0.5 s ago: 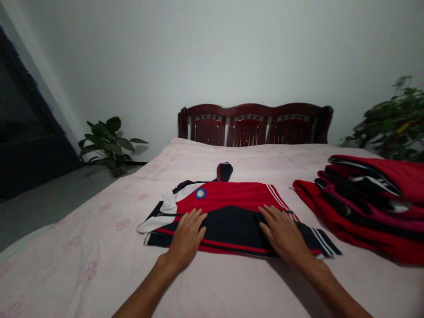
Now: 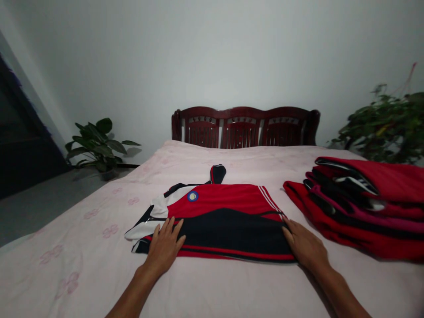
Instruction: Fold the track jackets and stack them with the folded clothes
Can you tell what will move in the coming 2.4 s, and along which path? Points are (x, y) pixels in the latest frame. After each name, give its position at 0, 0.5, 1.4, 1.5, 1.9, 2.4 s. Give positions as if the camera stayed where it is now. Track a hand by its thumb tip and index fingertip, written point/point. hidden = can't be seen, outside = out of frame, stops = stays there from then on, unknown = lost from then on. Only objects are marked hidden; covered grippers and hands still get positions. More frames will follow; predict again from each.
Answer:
left hand: (183, 236)/(183, 220) (183, 236)/(183, 221) (178, 185)/(177, 187) (182, 182)/(178, 184) (181, 177)/(179, 178) (182, 186)/(178, 187)
right hand: (285, 228)/(285, 218) (287, 228)/(286, 220) (249, 186)/(245, 185) (241, 183)/(239, 181) (237, 186)/(236, 185) (247, 188)/(245, 184)

